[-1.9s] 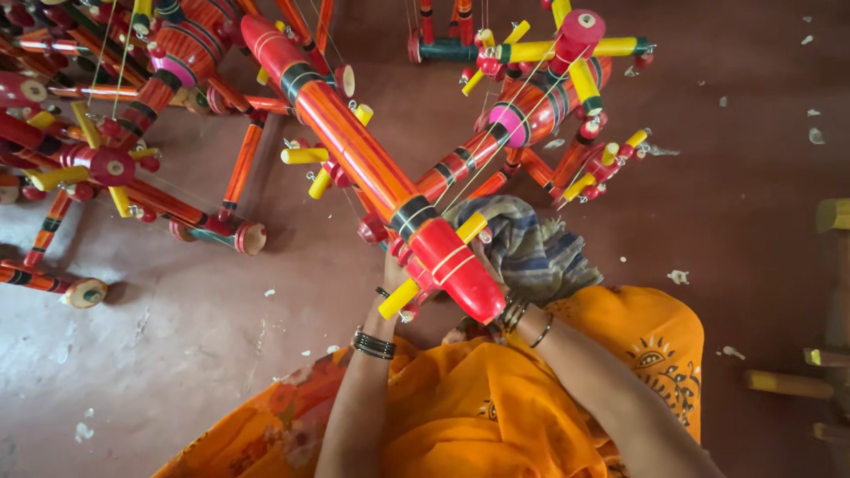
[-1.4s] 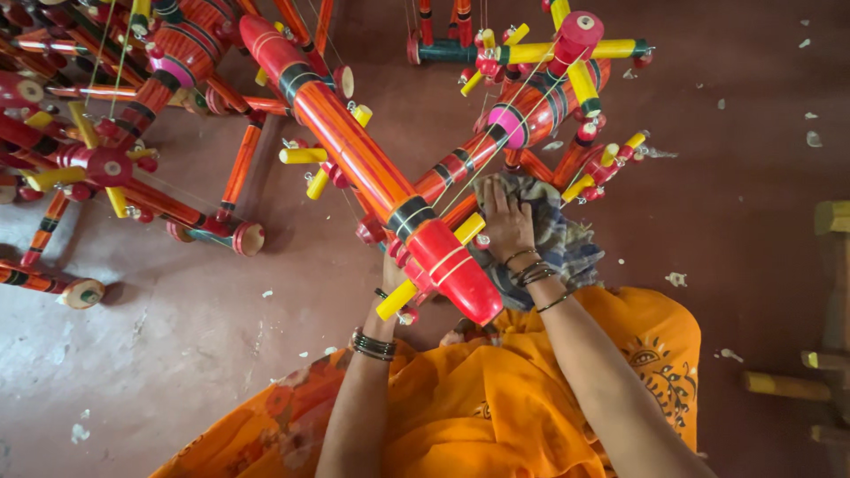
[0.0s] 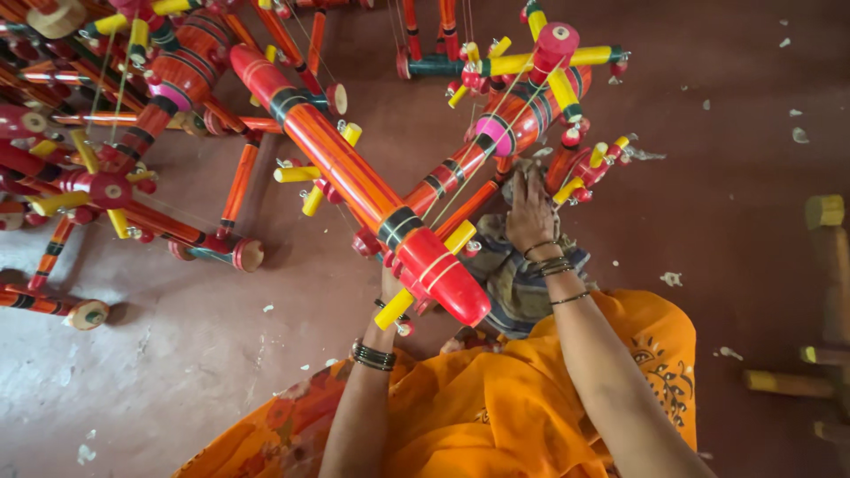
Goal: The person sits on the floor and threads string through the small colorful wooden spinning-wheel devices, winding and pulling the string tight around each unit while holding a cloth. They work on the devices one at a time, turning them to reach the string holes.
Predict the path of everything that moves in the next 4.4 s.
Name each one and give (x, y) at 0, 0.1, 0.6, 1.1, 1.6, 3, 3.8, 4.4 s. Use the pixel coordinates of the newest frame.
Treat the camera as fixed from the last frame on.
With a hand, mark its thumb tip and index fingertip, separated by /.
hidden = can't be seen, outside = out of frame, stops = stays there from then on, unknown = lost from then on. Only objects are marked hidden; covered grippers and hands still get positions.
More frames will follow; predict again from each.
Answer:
red and orange wooden toy walker with yellow spinners: (428, 193) (425, 194) (427, 194) (427, 191) (456, 184) (472, 168) (448, 172) (430, 182)
grey and blue striped cloth: (521, 266) (519, 265) (521, 270) (532, 259) (500, 303) (465, 325) (540, 265) (495, 189)
left hand: (422, 255)/(423, 238) (422, 256)/(423, 238) (423, 257)/(423, 236) (428, 259)/(424, 230) (443, 256)/(444, 241) (453, 246)/(453, 242) (438, 258)/(438, 235) (437, 256)/(433, 224)
right hand: (514, 211)/(521, 166) (508, 210)/(515, 171) (512, 193)/(507, 172) (490, 219)/(482, 163) (506, 279)/(509, 251) (520, 458)/(520, 442) (490, 246)/(490, 230) (473, 188)/(465, 147)

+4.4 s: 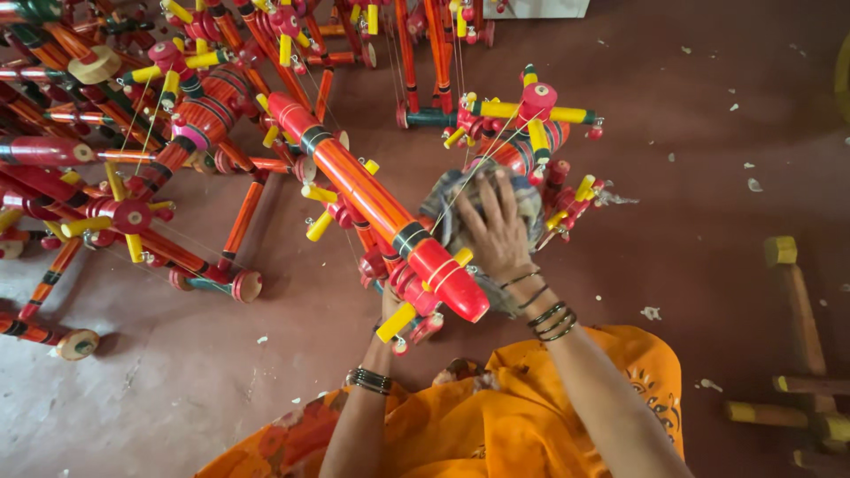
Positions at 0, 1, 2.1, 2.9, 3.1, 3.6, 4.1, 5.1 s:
red and orange wooden toy walker with yellow spinners: (425, 219) (416, 220) (364, 195) (366, 199) (364, 201) (351, 204) (348, 205) (356, 205)
grey and blue striped cloth: (485, 226) (517, 317) (485, 340) (694, 275) (693, 233) (617, 259) (615, 265) (612, 256)
left hand: (430, 288)/(427, 258) (387, 309)/(391, 286) (275, 252)/(276, 242) (438, 193)/(432, 182) (443, 177)/(433, 178) (432, 189)/(426, 190) (427, 191)/(420, 204) (470, 238)/(435, 188)
right hand: (465, 225)/(458, 187) (542, 264)/(563, 243) (489, 294)/(487, 272) (776, 262)/(760, 254) (729, 230)/(723, 221) (498, 238)/(509, 202) (537, 203)/(523, 196) (485, 231)/(504, 197)

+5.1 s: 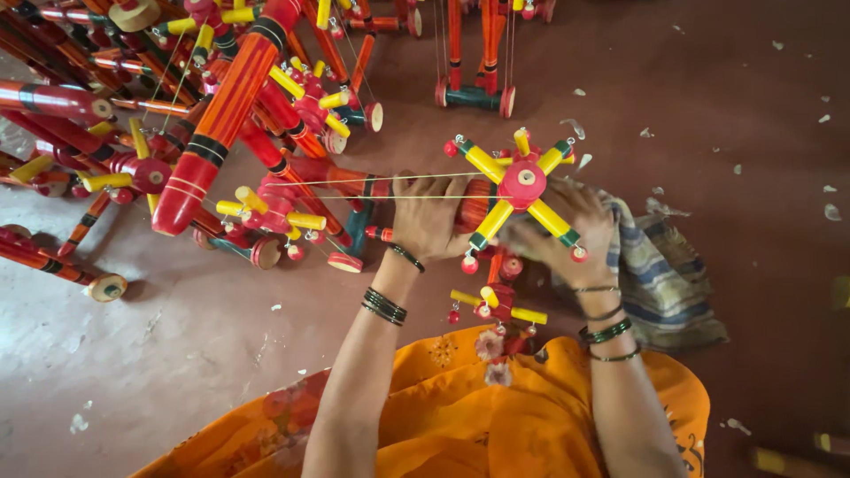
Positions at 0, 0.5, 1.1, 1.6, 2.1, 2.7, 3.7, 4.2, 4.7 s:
grey and blue striped cloth: (651, 276) (647, 277) (641, 275) (638, 276) (631, 272) (691, 245) (575, 264) (572, 271) (566, 282)
left hand: (495, 235)/(464, 177) (496, 203)/(476, 180) (473, 177)/(465, 183) (473, 178)/(466, 185) (479, 174)/(468, 180) (483, 177)/(471, 180) (481, 176)/(472, 175) stops
right hand: (512, 230)/(539, 195) (553, 220)/(570, 194) (599, 211)/(583, 200) (610, 208)/(579, 205) (590, 215)/(595, 200) (758, 193)/(759, 169) (582, 193)/(592, 183) (602, 196)/(582, 198) (598, 249)/(582, 264)

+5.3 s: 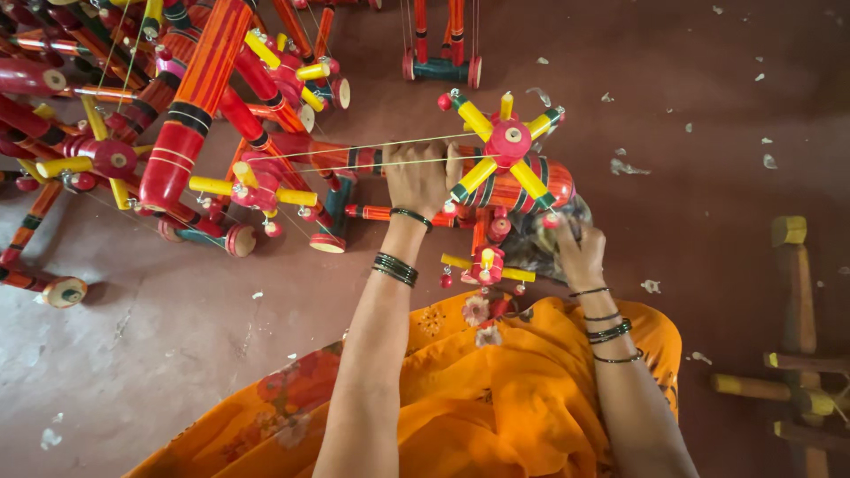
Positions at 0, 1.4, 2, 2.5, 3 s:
grey and blue striped cloth: (547, 239) (561, 240) (557, 240) (582, 205) (559, 208)
right hand: (556, 217)/(561, 240) (516, 274)/(516, 261) (482, 272)/(488, 241) (540, 237)/(535, 227) (483, 254)/(477, 234)

